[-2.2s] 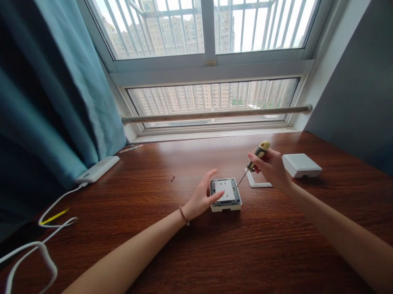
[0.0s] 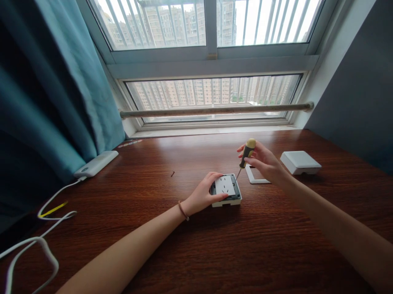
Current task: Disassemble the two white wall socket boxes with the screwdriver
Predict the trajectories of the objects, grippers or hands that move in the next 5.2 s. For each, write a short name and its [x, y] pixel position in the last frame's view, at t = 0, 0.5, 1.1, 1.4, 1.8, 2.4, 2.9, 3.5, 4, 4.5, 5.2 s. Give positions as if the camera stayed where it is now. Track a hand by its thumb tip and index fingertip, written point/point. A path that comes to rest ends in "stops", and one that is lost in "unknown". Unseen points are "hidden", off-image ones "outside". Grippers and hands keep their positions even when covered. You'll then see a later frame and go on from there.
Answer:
right hand: [244, 157]/[243, 151] [247, 159]/[245, 142] [251, 154]/[246, 139] [249, 155]/[248, 143] [251, 152]/[249, 142] [253, 156]/[245, 143] [254, 151]/[247, 138] [251, 150]/[249, 142] [250, 150]/[249, 141] [251, 149]/[251, 141] [251, 151]/[250, 136]

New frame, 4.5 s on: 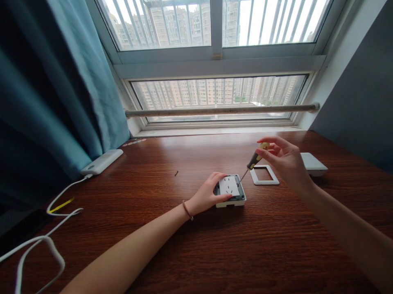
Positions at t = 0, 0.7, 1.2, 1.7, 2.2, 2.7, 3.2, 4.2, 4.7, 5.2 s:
right hand: [257, 150]/[257, 141] [257, 152]/[257, 136] [256, 152]/[256, 136] [256, 154]/[256, 138] [258, 153]/[257, 139] [258, 154]/[258, 139] [256, 155]/[258, 137] [257, 154]/[261, 137] [255, 156]/[260, 135] [253, 157]/[260, 136]

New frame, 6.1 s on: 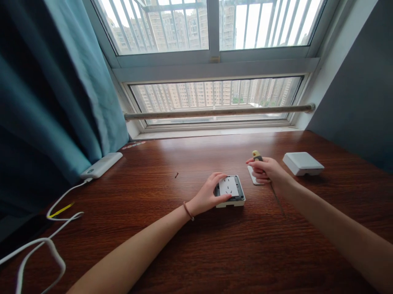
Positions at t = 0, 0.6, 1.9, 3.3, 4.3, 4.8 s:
yellow and black screwdriver: [263, 168] [270, 197] [271, 198] [261, 206] stops
left hand: [231, 197]/[230, 177] [239, 201]/[239, 183] [242, 184]/[242, 185] [232, 167]/[232, 171] [183, 171]/[182, 173] [199, 176]/[203, 164]
right hand: [250, 164]/[250, 162] [257, 191]/[248, 187] [258, 184]/[248, 180] [241, 197]/[247, 199] stops

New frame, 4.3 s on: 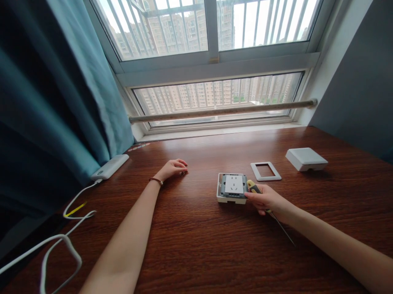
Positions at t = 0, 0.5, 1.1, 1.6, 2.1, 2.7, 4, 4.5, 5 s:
yellow and black screwdriver: [263, 202] [266, 202] [291, 190] [280, 205] [279, 207] [284, 204] [277, 199] [278, 196] [293, 168]
grey and white socket module: [234, 185] [234, 185] [249, 165] [238, 186] [238, 189] hidden [238, 189] stops
white socket back box: [230, 194] [230, 194] [229, 180] [183, 145] [205, 162] [248, 190] [141, 162] [144, 163] [147, 164]
left hand: [188, 169]/[187, 172] [204, 174]/[206, 162] [220, 191]/[223, 162] [170, 132]/[171, 126] [211, 156]/[201, 137] [259, 221]/[258, 167] [150, 166]/[128, 167] unknown
right hand: [244, 193]/[251, 195] [246, 193]/[253, 194] [265, 176]/[267, 177] [252, 192]/[257, 192] [250, 195]/[258, 196] [254, 192]/[256, 194] [257, 185]/[256, 183] [259, 181]/[260, 181] [279, 163]/[279, 164]

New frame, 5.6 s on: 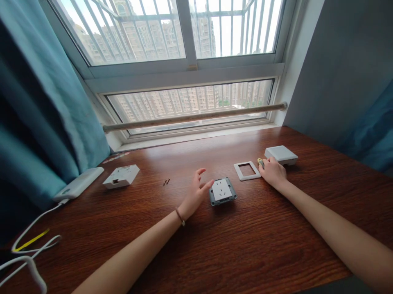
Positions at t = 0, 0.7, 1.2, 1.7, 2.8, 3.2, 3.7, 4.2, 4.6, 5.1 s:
white square faceplate frame: [247, 171] [245, 170] [223, 184] [219, 188] [219, 191] [220, 191] [220, 192] [221, 193] [222, 192] [223, 190]
left hand: [211, 182]/[206, 171] [222, 211]/[214, 177] [211, 183]/[212, 181] [207, 183]/[212, 186] [209, 183]/[212, 179] [211, 184]/[212, 179] [211, 186]/[213, 192] [213, 187]/[214, 191] [214, 188]/[215, 186] [219, 195]/[222, 188]
right hand: [261, 165]/[263, 166] [246, 179]/[244, 178] [229, 199]/[220, 196] [228, 199]/[226, 175] [230, 206]/[225, 176] [231, 208]/[226, 175] [229, 192]/[231, 178] [231, 190]/[231, 188] stops

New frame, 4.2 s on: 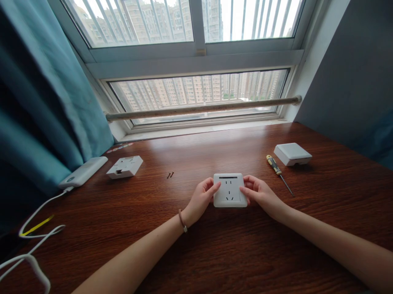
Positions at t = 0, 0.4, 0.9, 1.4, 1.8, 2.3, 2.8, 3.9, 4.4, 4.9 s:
grey and white socket module: [230, 191] [230, 189] [232, 187] [232, 188] [232, 186] [182, 158] [156, 161] [152, 164] stops
white square faceplate frame: [230, 190] [230, 189] [232, 187] [232, 188] [232, 186] [182, 158] [156, 161] [152, 164] stops
left hand: [220, 184]/[221, 187] [221, 184]/[222, 182] [227, 192]/[229, 184] [228, 193]/[229, 186] [226, 188]/[226, 186] [180, 164]/[180, 161] [154, 164]/[154, 163] [159, 164]/[148, 160] [174, 176]/[170, 179] [176, 171]/[170, 174]

